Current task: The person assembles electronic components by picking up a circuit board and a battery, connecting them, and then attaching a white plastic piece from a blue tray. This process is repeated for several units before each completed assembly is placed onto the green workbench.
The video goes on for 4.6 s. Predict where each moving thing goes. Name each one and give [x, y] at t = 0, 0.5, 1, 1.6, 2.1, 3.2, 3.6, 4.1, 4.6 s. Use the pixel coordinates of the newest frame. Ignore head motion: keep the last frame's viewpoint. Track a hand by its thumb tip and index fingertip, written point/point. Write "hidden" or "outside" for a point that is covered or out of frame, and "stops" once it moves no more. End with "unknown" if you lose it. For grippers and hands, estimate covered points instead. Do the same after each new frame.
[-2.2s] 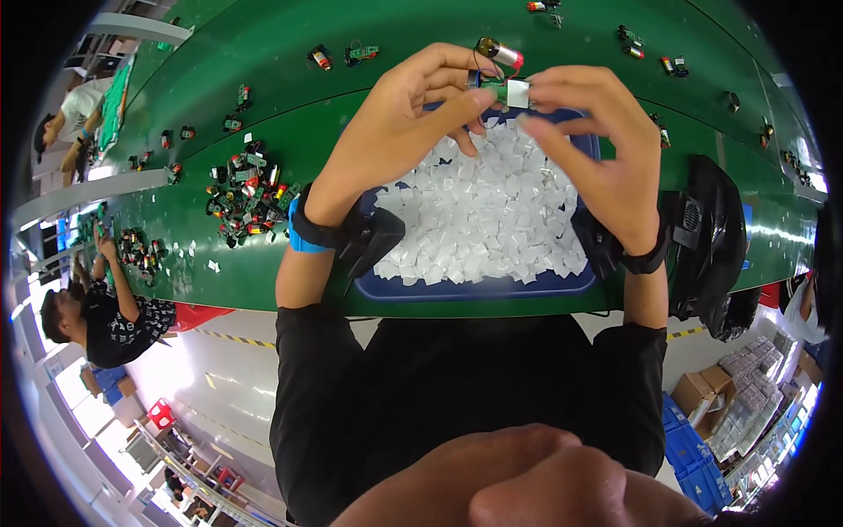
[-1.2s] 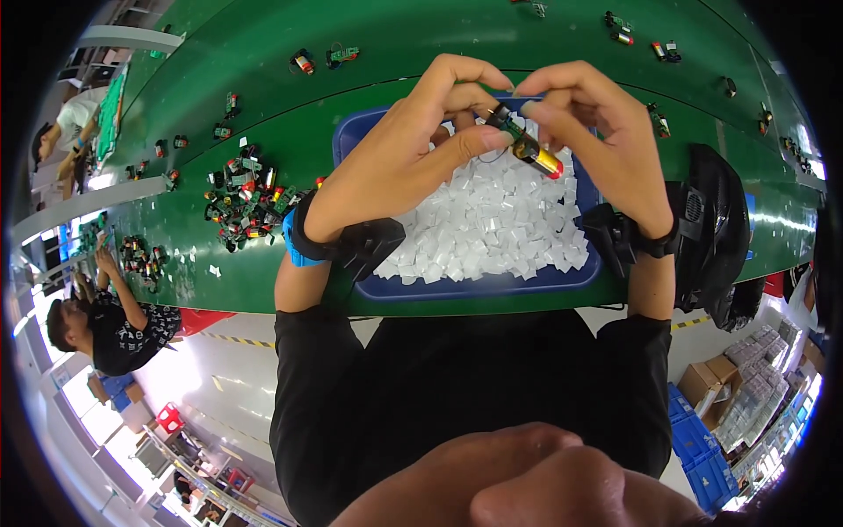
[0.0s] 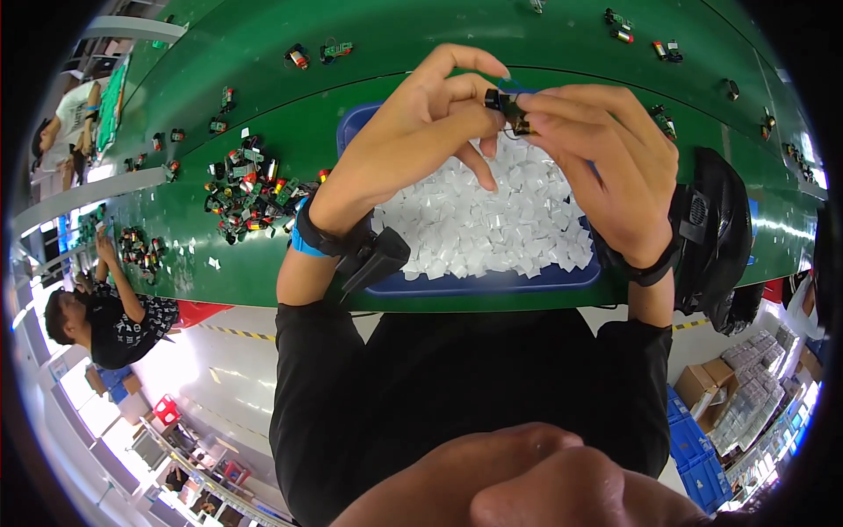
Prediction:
green circuit board with wired battery: [514, 112] [502, 105] [516, 109] [527, 94] [522, 88] [405, 22] stops
green circuit board with wired battery: hidden hidden hidden hidden hidden [309, 175] [414, 100] [488, 77] [490, 80]
left hand: [496, 109]/[518, 85] [502, 124]/[513, 91] [527, 137]/[526, 91] [516, 119]/[518, 69] [516, 111]/[525, 74] [323, 183]/[314, 160] [425, 94]/[412, 78] [485, 92]/[470, 41] [484, 114]/[480, 43]
right hand: [537, 134]/[540, 117] [549, 125]/[543, 112] [550, 115]/[551, 94] [538, 117]/[537, 92] [537, 105]/[518, 95] [505, 146]/[497, 125] [498, 145]/[490, 110] [527, 109]/[520, 80] [524, 113]/[522, 89]

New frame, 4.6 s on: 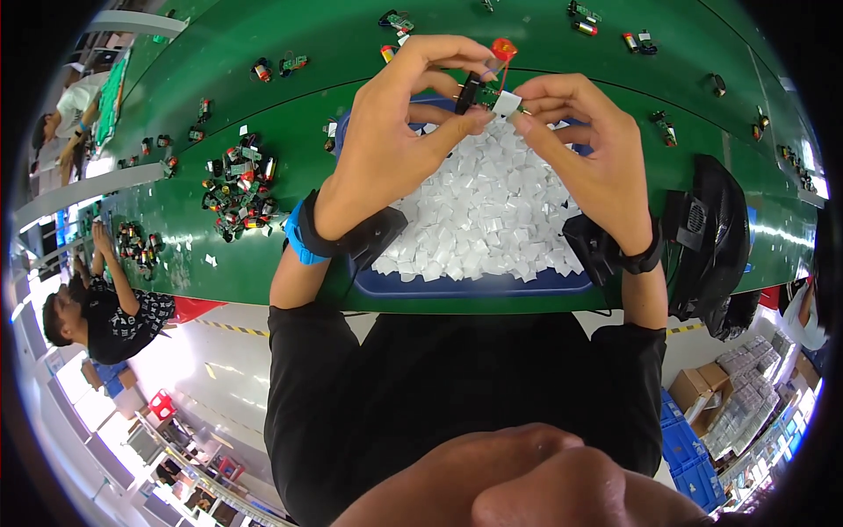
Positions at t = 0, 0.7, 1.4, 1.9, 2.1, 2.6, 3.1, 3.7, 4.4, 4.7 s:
green circuit board with wired battery: [490, 86] [496, 96] [498, 120] [471, 147] [484, 132] [483, 125] [509, 108] [517, 124] [509, 118] [487, 87]
left hand: [483, 120]/[480, 48] [486, 103]/[494, 90] [490, 116]/[486, 96] [472, 104]/[495, 111] [478, 104]/[507, 104] [499, 128]/[507, 104] [506, 128]/[509, 76] [504, 138]/[517, 85] [512, 136]/[513, 100] [498, 96]/[492, 68]
right hand: [523, 120]/[522, 95] [531, 117]/[534, 100] [526, 130]/[520, 95] [526, 151]/[519, 150] [529, 164]/[521, 146] [533, 137]/[522, 120] [549, 137]/[570, 91] [534, 145]/[550, 102] [537, 130]/[553, 83] [529, 116]/[530, 74]

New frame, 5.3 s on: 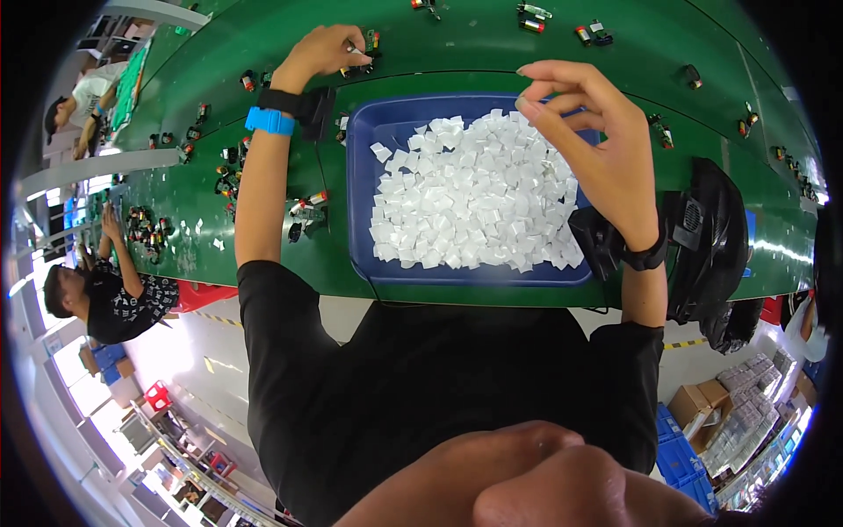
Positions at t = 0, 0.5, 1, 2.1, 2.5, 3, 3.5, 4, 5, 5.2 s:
green circuit board with wired battery: [357, 58] [338, 59] [319, 61] stops
green circuit board with wired battery: [373, 46] [371, 41] [493, 97] [494, 98] [502, 99] [499, 131] [494, 118] [500, 112] [495, 95] [496, 105]
left hand: [364, 53]/[354, 46] [370, 33]/[355, 35] [473, 98]/[481, 76] [491, 101]/[481, 92] [483, 100]/[478, 87] [479, 120]/[487, 114] [487, 122]/[503, 107] [496, 140]/[508, 100] [488, 114]/[497, 73] [490, 123]/[497, 83]
right hand: [531, 111]/[528, 72] [503, 123]/[501, 92] [501, 106]/[507, 88] [522, 124]/[529, 111] [531, 118]/[511, 79] [518, 145]/[516, 121] [528, 137]/[518, 120] [530, 123]/[523, 107] [516, 113]/[514, 94] [519, 111]/[519, 96]

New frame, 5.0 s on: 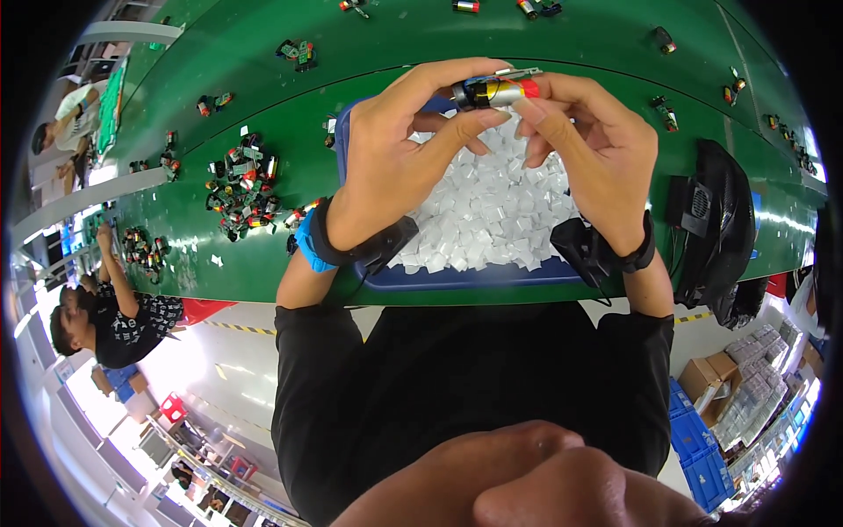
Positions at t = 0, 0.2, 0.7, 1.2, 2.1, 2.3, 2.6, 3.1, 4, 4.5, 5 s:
green circuit board with wired battery: [498, 91] [499, 102] [458, 41] [415, 34] [326, 31] stops
green circuit board with wired battery: [353, 7] [353, 7] [353, 7] [355, 8] [464, 91] [430, 110] [434, 104] [441, 105] [463, 109] [467, 116] [474, 121]
left hand: [492, 112]/[499, 67] [494, 123]/[500, 78] [460, 40]/[461, 46] [342, 3]/outside [493, 113]/[496, 64] [511, 139]/[506, 97] [507, 100]/[503, 93] [506, 93]/[500, 94] [503, 109]/[488, 99] [508, 135]/[516, 101] [490, 127]/[509, 86]
right hand: [523, 111]/[519, 88] [526, 109]/[524, 90] [513, 109]/[518, 87] [512, 126]/[516, 108] [524, 124]/[520, 135] [547, 117]/[552, 121] [541, 121]/[551, 103] [544, 124]/[550, 108] [551, 128]/[544, 90] [560, 131]/[557, 101] [530, 147]/[522, 123]

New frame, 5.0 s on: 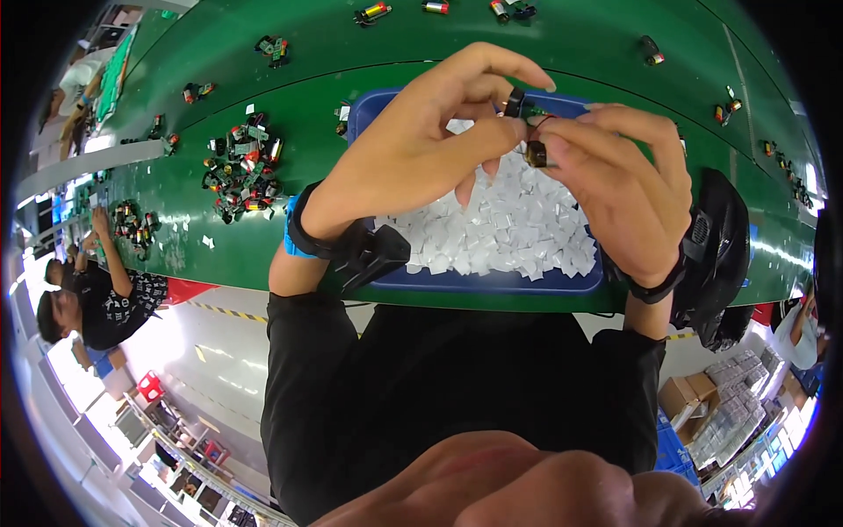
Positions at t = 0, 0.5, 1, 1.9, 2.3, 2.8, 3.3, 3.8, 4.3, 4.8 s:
green circuit board with wired battery: [529, 125] [540, 99] [547, 97] [372, 11] [362, 16] [333, 31] stops
green circuit board with wired battery: [436, 7] [436, 7] [436, 7] [436, 7] [411, 1] [535, 97] [536, 82] [536, 89] stops
left hand: [526, 132]/[545, 93] [539, 134]/[546, 88] [527, 116]/[541, 67] [382, 14]/[375, 12] outside [513, 80]/[513, 35] [514, 90]/[484, 57] [515, 98]/[505, 84] [518, 93]/[508, 75] [507, 92]/[503, 74]
right hand: [558, 157]/[561, 133] [565, 121]/[585, 90] [564, 121]/[557, 96] [549, 116]/[534, 76] [529, 134]/[520, 100] [531, 108]/[536, 69] [555, 118]/[557, 85] [548, 126]/[554, 92] [556, 115]/[564, 98] [575, 108]/[572, 81]

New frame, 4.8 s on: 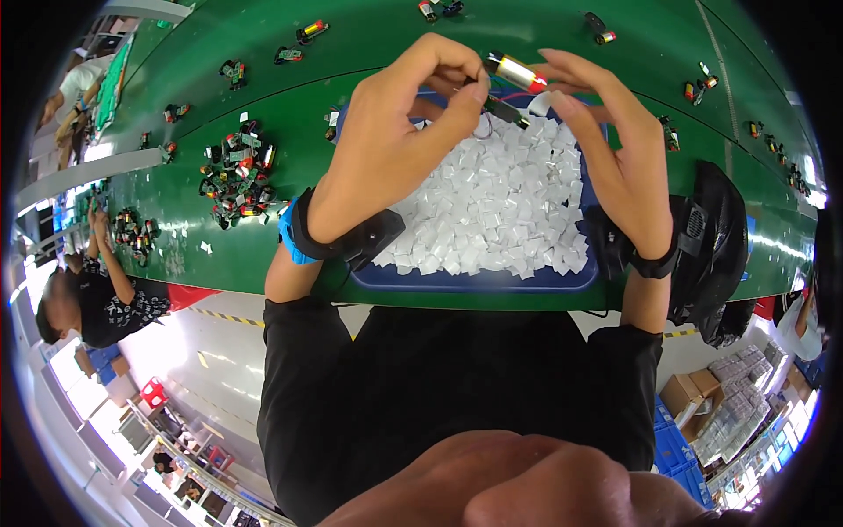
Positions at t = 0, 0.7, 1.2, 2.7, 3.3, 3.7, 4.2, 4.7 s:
green circuit board with wired battery: [510, 90] [510, 111] [503, 107] [503, 105] [514, 91] [514, 93] [522, 98] [498, 89]
left hand: [480, 95]/[476, 76] [484, 112]/[473, 93] [482, 111]/[471, 94] [509, 134]/[518, 89] [506, 117]/[511, 63] [502, 114]/[513, 61] [508, 124]/[522, 73] [512, 106]/[503, 68]
right hand: [551, 106]/[548, 79] [528, 123]/[541, 80] [533, 139]/[536, 120] [543, 121]/[547, 97] [540, 119]/[561, 80] [538, 108]/[551, 69] [538, 106]/[528, 94] [525, 101]/[510, 86]

